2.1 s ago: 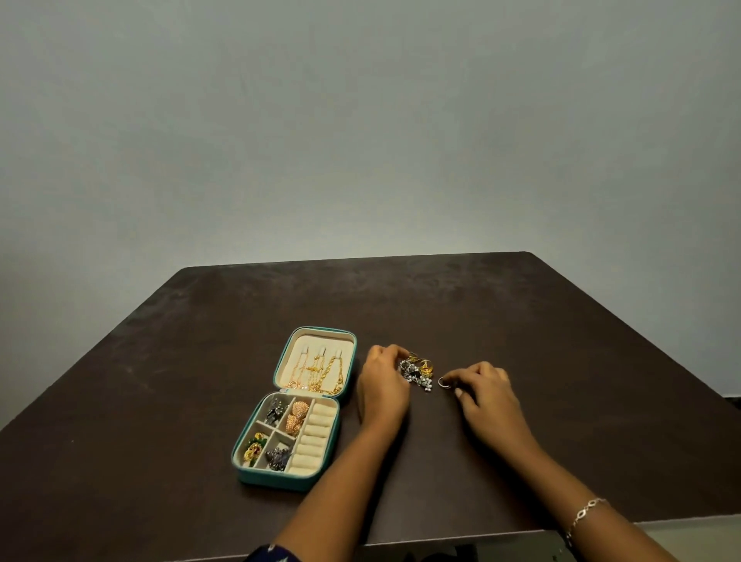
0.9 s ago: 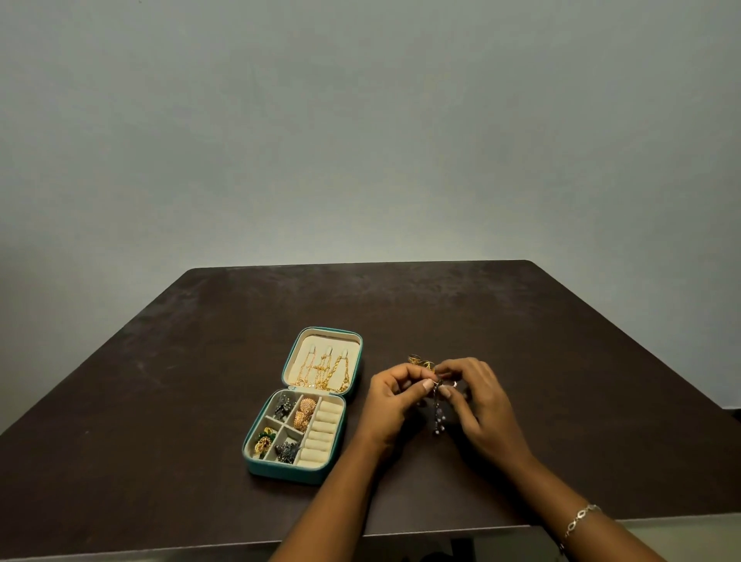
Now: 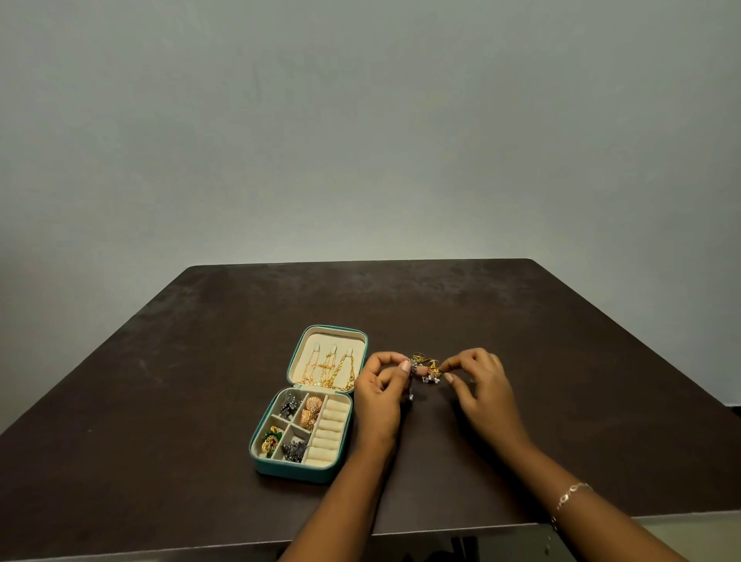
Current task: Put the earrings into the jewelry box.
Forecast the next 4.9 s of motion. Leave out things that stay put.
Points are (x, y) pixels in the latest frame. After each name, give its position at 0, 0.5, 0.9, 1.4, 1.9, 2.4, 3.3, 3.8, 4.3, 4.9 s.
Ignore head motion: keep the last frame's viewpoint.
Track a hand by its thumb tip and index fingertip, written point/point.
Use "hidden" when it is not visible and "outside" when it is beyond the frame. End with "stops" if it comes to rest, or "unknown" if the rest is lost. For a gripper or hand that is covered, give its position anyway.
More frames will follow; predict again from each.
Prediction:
silver dangling earring: (410, 381) (407, 374) (415, 382) (424, 391) (419, 388) (414, 389) (404, 372) (320, 380) (272, 375) (270, 382)
silver dangling earring: (426, 375) (416, 369) (428, 385) (431, 392) (427, 388) (443, 390) (444, 368) (375, 382) (294, 410) (298, 433)
left hand: (407, 363)/(409, 362) (403, 368)/(410, 366) (412, 373)/(422, 367) (427, 375)/(431, 377) (422, 369)/(429, 379) (415, 373)/(426, 368) (399, 341)/(404, 343) (320, 348)/(325, 350) (270, 341)/(275, 345) (265, 350)/(270, 354)
right hand: (449, 377)/(442, 374) (426, 369)/(421, 362) (436, 367)/(430, 369) (435, 382)/(424, 372) (431, 377)/(428, 378) (447, 365)/(447, 372) (453, 332)/(435, 337) (386, 355)/(372, 351) (302, 385)/(295, 377) (302, 413)/(292, 407)

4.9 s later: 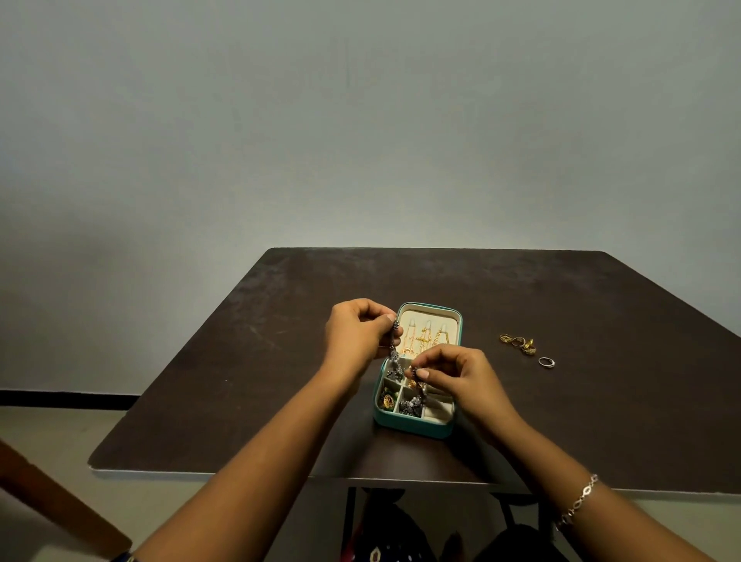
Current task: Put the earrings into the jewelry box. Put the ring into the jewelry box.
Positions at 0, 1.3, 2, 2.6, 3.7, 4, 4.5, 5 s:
silver dangling earring: (394, 344) (412, 384) (423, 405) stops
silver dangling earring: (418, 390) (420, 411) stops
left hand: (388, 316)/(396, 320) (405, 354)/(413, 360) (371, 335)/(377, 338) (406, 350)/(397, 345) (527, 363)/(528, 337) (532, 366)/(534, 346) (543, 368)/(548, 360) (535, 370)/(527, 347)
right hand: (417, 375)/(412, 368) (457, 388)/(432, 382) (420, 428)/(413, 389) (424, 441)/(417, 371) (551, 369)/(545, 344) (547, 369)/(541, 366) (553, 366)/(546, 374) (541, 369)/(536, 365)

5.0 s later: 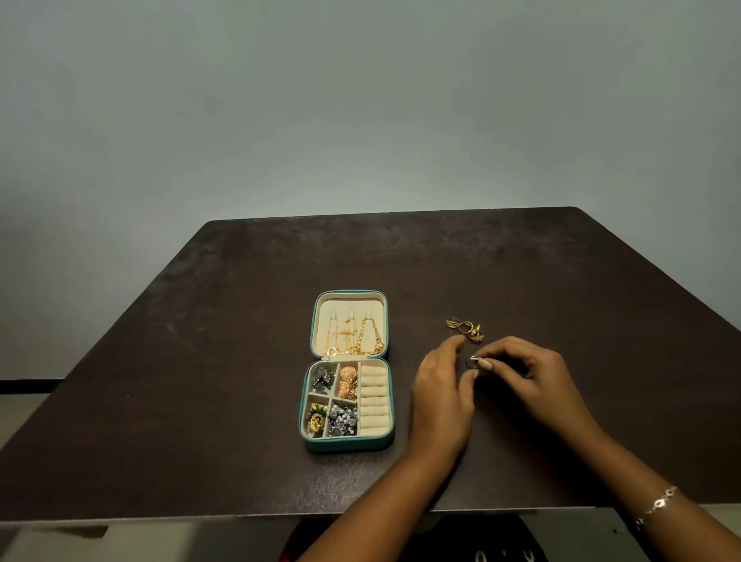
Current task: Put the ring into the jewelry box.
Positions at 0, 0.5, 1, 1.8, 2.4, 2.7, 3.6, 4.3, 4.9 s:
silver ring: (476, 362) (385, 358) (372, 370) stops
gold ring: (477, 330) (477, 330) (477, 330) (477, 330) (476, 328) (475, 328) (473, 366) (460, 370) (458, 376)
left hand: (471, 366)/(466, 338) (353, 395)/(327, 359) (370, 405)/(342, 366) (371, 406)/(344, 361) (422, 404)/(399, 361) (483, 409)/(469, 370) (472, 376)/(475, 358) (457, 371)/(464, 363) (459, 377)/(463, 349)
right hand: (479, 363)/(472, 361) (393, 358)/(385, 351) (377, 378)/(373, 369) (397, 363)/(377, 366) (471, 334)/(465, 331) (483, 333)/(469, 321) (464, 366)/(463, 359) (463, 367)/(459, 362) (461, 377)/(455, 373)

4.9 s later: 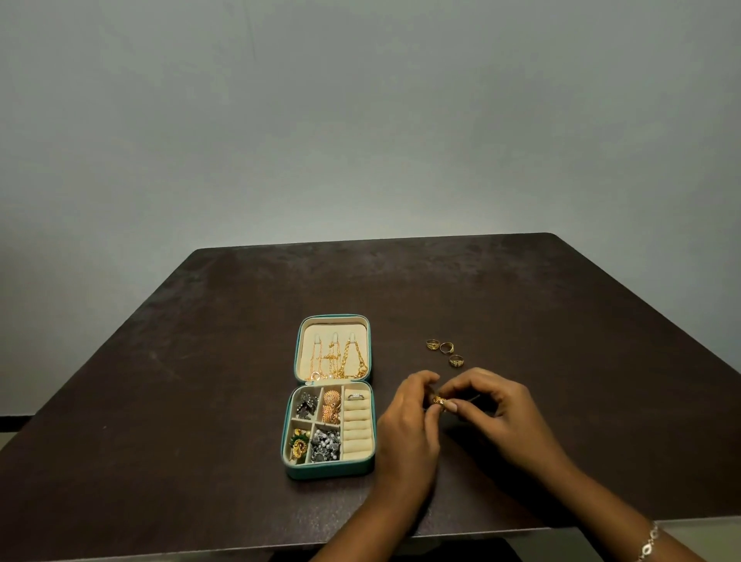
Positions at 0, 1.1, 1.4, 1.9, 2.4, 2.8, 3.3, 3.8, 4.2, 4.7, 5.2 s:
gold ring: (440, 401) (433, 402) (436, 400) (426, 398) (361, 397) (350, 402) stops
left hand: (441, 403)/(445, 373) (431, 399)/(436, 382) (432, 401)/(435, 380) (410, 419)/(420, 379) (292, 397)/(296, 375) (301, 395)/(303, 373) (299, 397)/(303, 377) (300, 398)/(306, 378) (299, 399)/(300, 378) (428, 411)/(420, 377) (434, 408)/(432, 376)
right hand: (444, 403)/(437, 398) (443, 407)/(434, 398) (441, 410)/(432, 398) (432, 406)/(425, 396) (369, 399)/(358, 390) (354, 401)/(345, 392) (361, 402)/(349, 389) (381, 405)/(358, 409) (403, 397)/(371, 391) (470, 370)/(461, 362) (459, 366)/(455, 364)

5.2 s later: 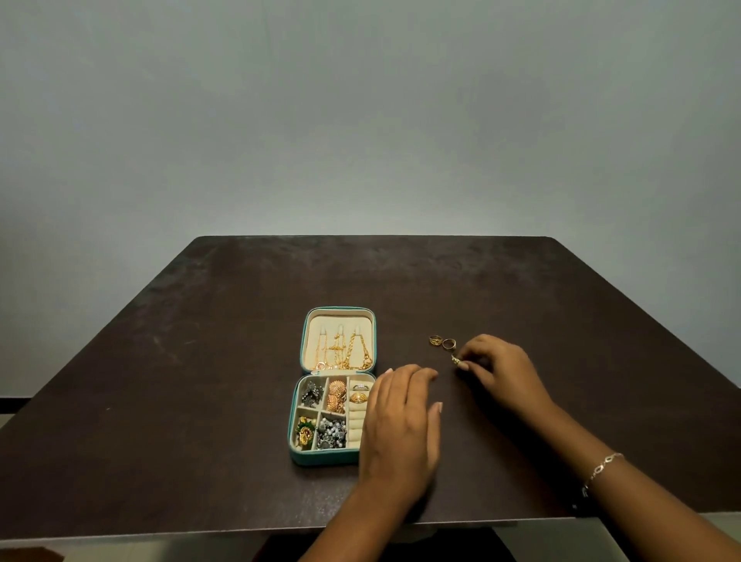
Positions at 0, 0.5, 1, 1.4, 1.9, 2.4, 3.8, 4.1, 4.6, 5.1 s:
gold ring: (457, 362) (430, 398) (399, 397) (368, 396) (350, 397) (350, 407) (355, 408) stops
left hand: (439, 400)/(438, 369) (417, 396)/(424, 394) (391, 394)/(392, 397) (362, 396)/(368, 392) (332, 398)/(345, 386) (344, 413)/(352, 400) (332, 422)/(353, 403) (335, 423)/(352, 410) (347, 420)/(355, 399) (355, 413)/(358, 399)
right hand: (460, 362)/(456, 360) (432, 398)/(424, 400) (404, 401)/(395, 392) (381, 398)/(368, 386) (365, 397)/(354, 386) (367, 407)/(360, 401) (402, 409)/(361, 403) (404, 404)/(367, 398) (396, 398)/(364, 385) (396, 398)/(365, 378)

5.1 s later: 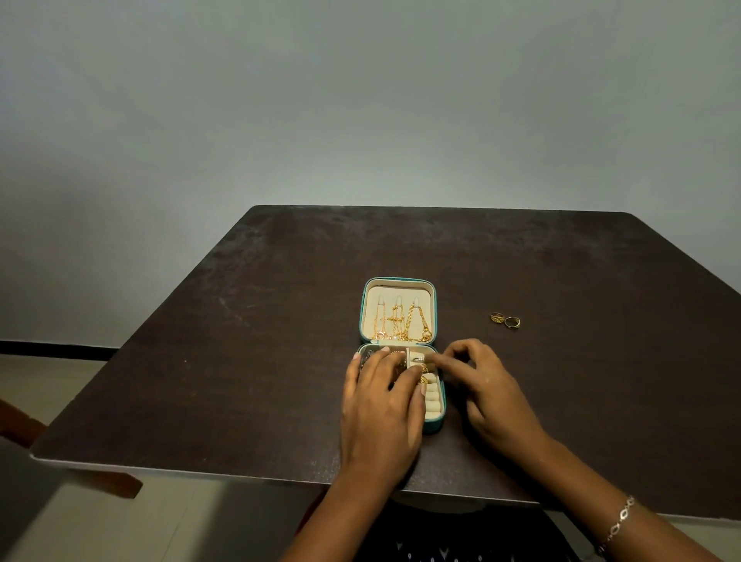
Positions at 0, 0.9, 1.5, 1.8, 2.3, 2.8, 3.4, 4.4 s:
gold ring: (512, 322) (513, 323) (511, 384) (510, 391) (457, 372) (420, 383) stops
left hand: (418, 384)/(418, 372) (533, 413)/(536, 406) (512, 399)/(518, 376) (504, 395)/(506, 398) (438, 374)/(445, 360) (398, 385)/(404, 377) (394, 390)/(403, 380) (398, 393)/(405, 375)
right hand: (460, 373)/(425, 351) (517, 325)/(509, 321) (505, 384)/(512, 382) (510, 395)/(503, 387) (455, 373)/(448, 364) (423, 381)/(417, 371) (443, 389)/(425, 380) (443, 397)/(426, 390)

